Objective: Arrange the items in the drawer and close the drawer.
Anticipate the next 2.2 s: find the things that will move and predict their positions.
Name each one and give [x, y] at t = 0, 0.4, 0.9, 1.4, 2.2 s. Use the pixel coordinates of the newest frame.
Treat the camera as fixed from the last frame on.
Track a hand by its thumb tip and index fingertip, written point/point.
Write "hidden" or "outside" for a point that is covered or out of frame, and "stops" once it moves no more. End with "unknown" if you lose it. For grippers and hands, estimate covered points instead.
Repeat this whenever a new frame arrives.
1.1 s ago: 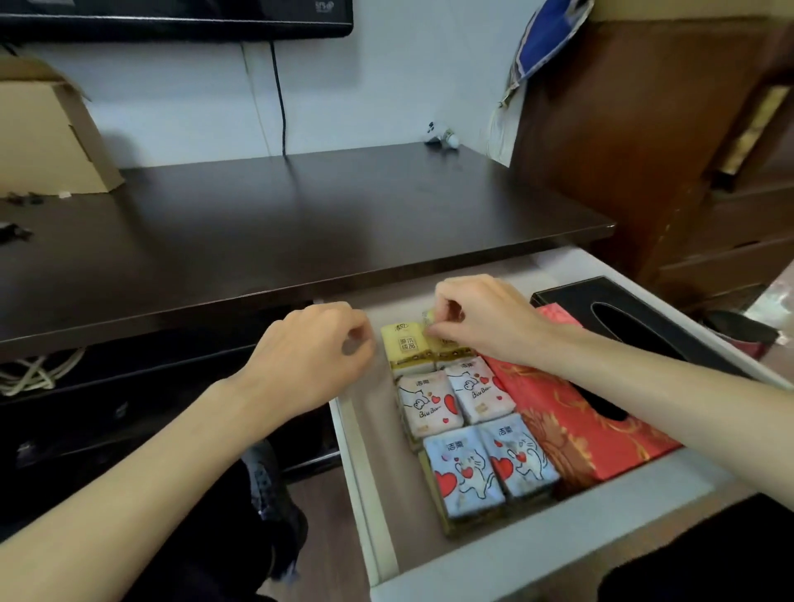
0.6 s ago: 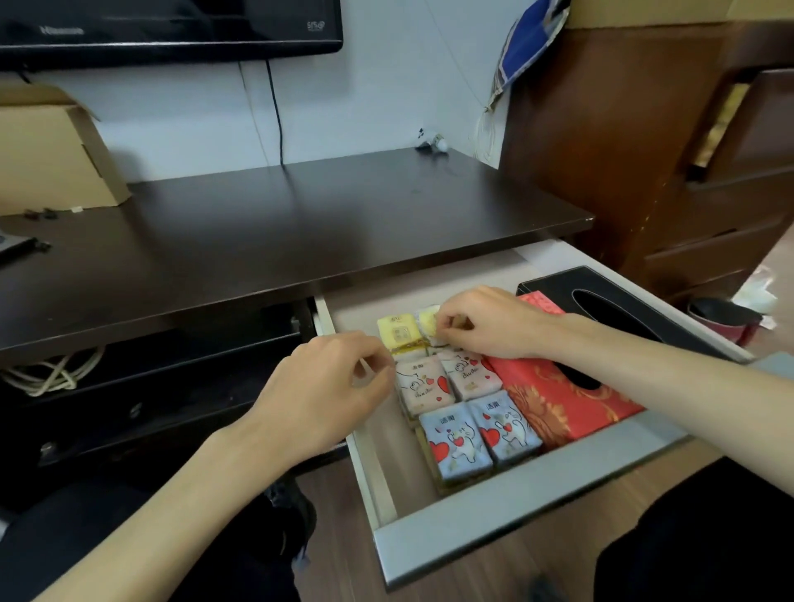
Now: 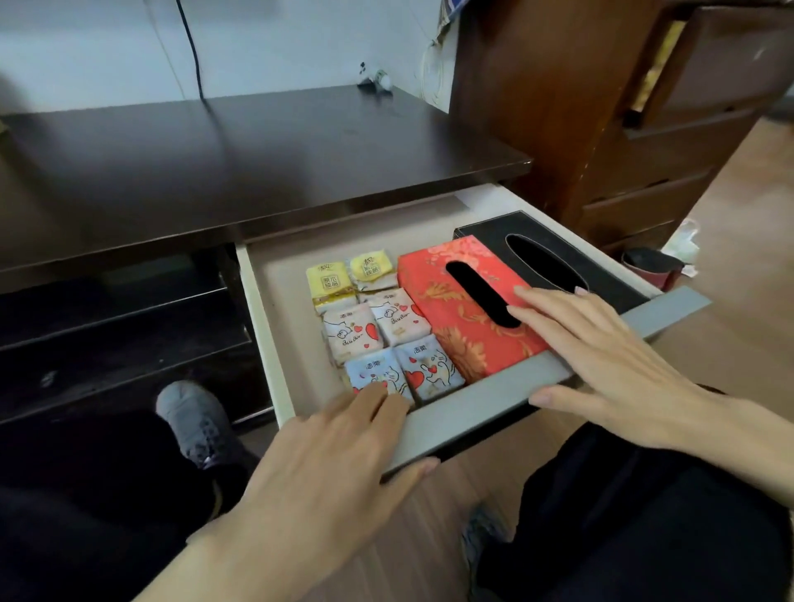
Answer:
dark drawer with silver trim: [515, 387] [501, 357] [432, 288] [421, 280] [386, 238]
left hand: [448, 463]/[412, 420] [394, 425]/[379, 403] [328, 332]/[323, 295] [336, 364]/[249, 320] [318, 296]/[267, 244]
right hand: [523, 390]/[507, 307] [492, 359]/[484, 283] [451, 271]/[457, 237] [536, 211]/[583, 213] [436, 236]/[464, 201]

